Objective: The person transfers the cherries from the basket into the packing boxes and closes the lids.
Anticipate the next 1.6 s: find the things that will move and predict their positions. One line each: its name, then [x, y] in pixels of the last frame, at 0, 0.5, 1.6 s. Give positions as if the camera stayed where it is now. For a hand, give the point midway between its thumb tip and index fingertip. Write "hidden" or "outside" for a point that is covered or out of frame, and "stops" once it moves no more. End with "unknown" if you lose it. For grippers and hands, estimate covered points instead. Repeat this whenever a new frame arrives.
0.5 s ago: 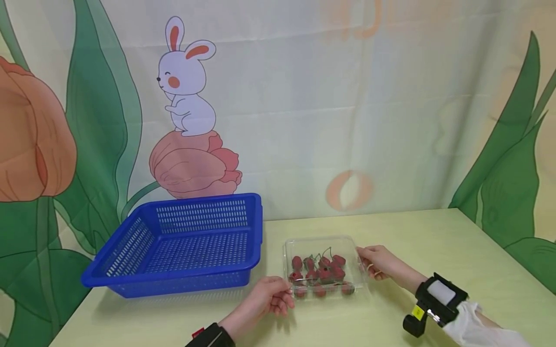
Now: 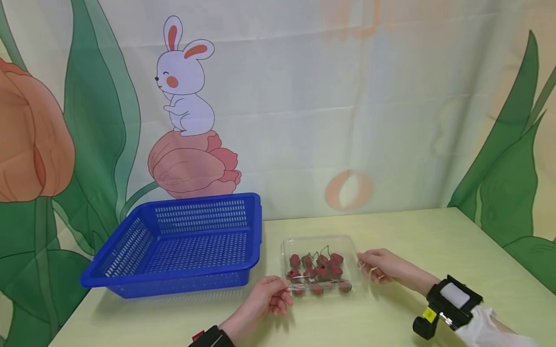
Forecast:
right hand: [344, 252] [348, 265] [346, 266]

